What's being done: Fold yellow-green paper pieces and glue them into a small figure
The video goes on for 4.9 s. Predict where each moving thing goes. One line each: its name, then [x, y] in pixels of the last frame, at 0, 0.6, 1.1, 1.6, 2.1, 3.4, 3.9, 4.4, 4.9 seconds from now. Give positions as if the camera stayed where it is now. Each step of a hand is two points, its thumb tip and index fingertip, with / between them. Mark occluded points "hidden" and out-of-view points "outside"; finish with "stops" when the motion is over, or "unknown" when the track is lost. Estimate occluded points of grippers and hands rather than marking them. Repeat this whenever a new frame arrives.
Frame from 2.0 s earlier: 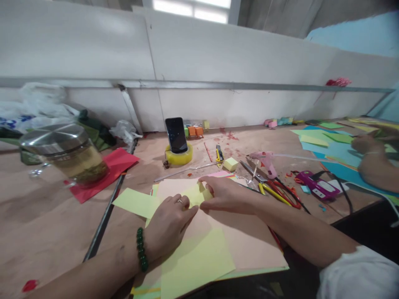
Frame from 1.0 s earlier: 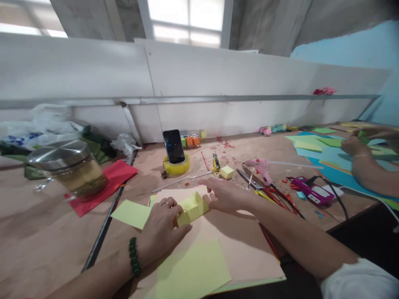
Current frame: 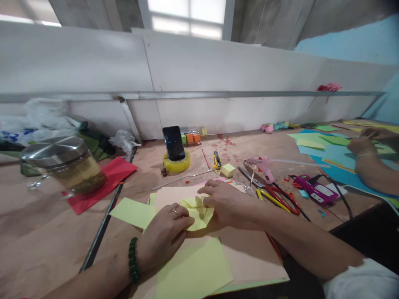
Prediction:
folded yellow-green origami paper: [197, 213] [192, 207] [190, 206] [192, 207] [191, 209] [195, 218] [195, 216] [192, 213] [192, 212]
left hand: [183, 225]/[193, 227] [185, 215]/[181, 226] [188, 221]/[192, 227] [178, 230]/[178, 243] [185, 219]/[179, 222] [180, 233]/[189, 236] [185, 230]/[189, 236] [185, 217]/[180, 228] [185, 221]/[190, 223]
right hand: [212, 214]/[209, 212] [205, 212]/[208, 216] [207, 214]/[201, 219] [219, 216]/[220, 219] [208, 210]/[204, 206] [207, 235]/[209, 226] [208, 227]/[204, 228] [205, 214]/[198, 208] [207, 215]/[202, 213]

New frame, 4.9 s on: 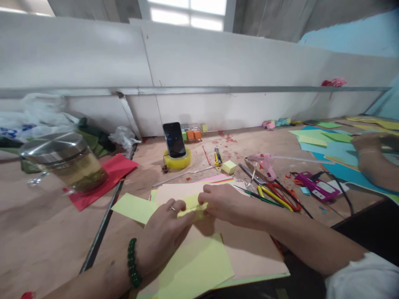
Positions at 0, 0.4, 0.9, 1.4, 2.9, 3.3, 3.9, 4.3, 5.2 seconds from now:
folded yellow-green origami paper: [193, 208] [191, 209] [190, 209] [189, 200] [188, 209] [187, 213] [189, 218] [190, 213] [198, 218]
left hand: [186, 218]/[191, 219] [178, 237]/[184, 239] [171, 241]/[180, 244] [177, 195]/[177, 193] [175, 204]/[177, 207] [174, 203]/[173, 198] [182, 211]/[187, 214] [190, 208]/[194, 209] [181, 212]/[183, 192]
right hand: [208, 211]/[202, 209] [220, 218]/[222, 225] [205, 193]/[202, 189] [201, 195]/[203, 194] [196, 209]/[188, 188] [196, 217]/[186, 200] [195, 208]/[193, 177] [198, 194]/[207, 194] [200, 204]/[194, 194]

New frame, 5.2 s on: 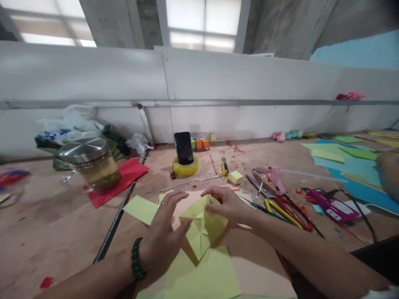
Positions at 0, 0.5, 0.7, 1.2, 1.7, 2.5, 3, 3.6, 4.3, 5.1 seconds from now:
folded yellow-green origami paper: [203, 225] [203, 225] [203, 223] [204, 209] [198, 232] [195, 230] [199, 218] [194, 229] [202, 206] [201, 217]
left hand: [187, 217]/[190, 198] [189, 226]/[202, 228] [188, 230]/[192, 239] [180, 205]/[176, 213] [196, 224]/[193, 231] [192, 217]/[189, 217] [187, 215]/[195, 205] [192, 214]/[189, 222] [204, 196]/[200, 193] [199, 206]/[195, 203]
right hand: [206, 211]/[200, 201] [206, 214]/[199, 204] [206, 210]/[200, 200] [213, 196]/[210, 190] [205, 214]/[203, 211] [201, 213]/[199, 210] [204, 200]/[204, 202] [209, 206]/[206, 206] [209, 190]/[209, 187] [210, 202]/[206, 202]

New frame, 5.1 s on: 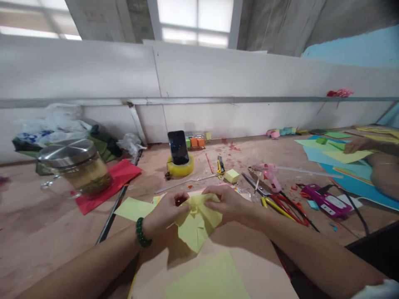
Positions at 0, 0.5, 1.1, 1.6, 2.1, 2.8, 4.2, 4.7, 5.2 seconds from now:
folded yellow-green origami paper: [197, 220] [200, 217] [197, 218] [200, 213] [198, 221] [197, 223] [196, 224] [195, 231] [197, 228]
left hand: [194, 209]/[191, 205] [196, 209]/[195, 206] [190, 212]/[197, 202] [193, 203]/[195, 197] [186, 213]/[190, 212] [186, 219]/[190, 216] [188, 214]/[192, 214] [192, 216]/[195, 214] [197, 221]/[200, 201]
right hand: [206, 203]/[202, 203] [204, 205]/[204, 203] [204, 203]/[198, 202] [208, 199]/[202, 197] [215, 204]/[207, 203] [214, 201]/[208, 203] [203, 200]/[206, 206] [205, 207]/[201, 211] [206, 206]/[203, 211]

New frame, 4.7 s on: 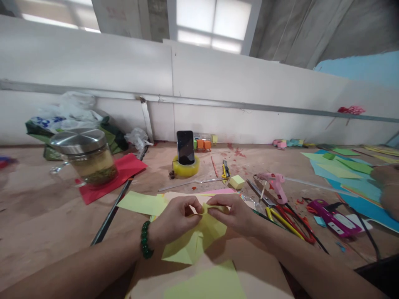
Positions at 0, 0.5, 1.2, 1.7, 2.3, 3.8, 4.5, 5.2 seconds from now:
folded yellow-green origami paper: [198, 233] [201, 231] [204, 213] [205, 208] [204, 207] [208, 219] [209, 239] [211, 242]
left hand: [196, 218]/[200, 216] [201, 223]/[206, 203] [201, 214]/[217, 199] [196, 209]/[208, 200] [197, 203]/[207, 204] [192, 221]/[197, 220] [201, 220]/[204, 225] [201, 226]/[209, 218]
right hand: [211, 210]/[206, 214] [213, 209]/[209, 214] [220, 202]/[214, 200] [222, 203]/[212, 204] [222, 207]/[214, 214] [220, 212]/[215, 215] [217, 218]/[211, 220] [215, 218]/[206, 192]

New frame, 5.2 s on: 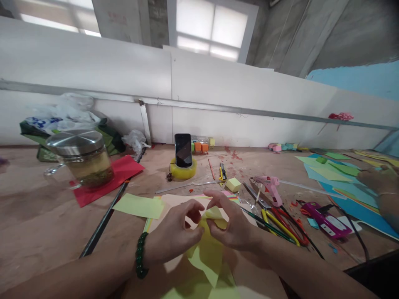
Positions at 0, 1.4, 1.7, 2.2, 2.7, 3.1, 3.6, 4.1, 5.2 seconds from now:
folded yellow-green origami paper: [208, 244] [201, 254] [189, 201] [194, 212] [199, 226] [200, 221] [200, 230] [200, 241] [204, 241]
flat yellow-green square sheet: [204, 287] [204, 287] [203, 285] [204, 252] stops
left hand: [198, 228]/[205, 220] [200, 228]/[194, 238] [191, 193]/[191, 195] [193, 198]/[194, 199] [199, 209]/[198, 212] [196, 208]/[193, 211] [195, 212]/[194, 216] [201, 217]/[197, 225] [197, 215]/[200, 223]
right hand: [211, 220]/[203, 194] [206, 215]/[201, 198] [208, 274]/[212, 259] [214, 215]/[215, 214] [204, 213]/[199, 206] [203, 209]/[202, 206] [199, 211]/[202, 210] [201, 214]/[204, 213] [207, 216]/[202, 218]

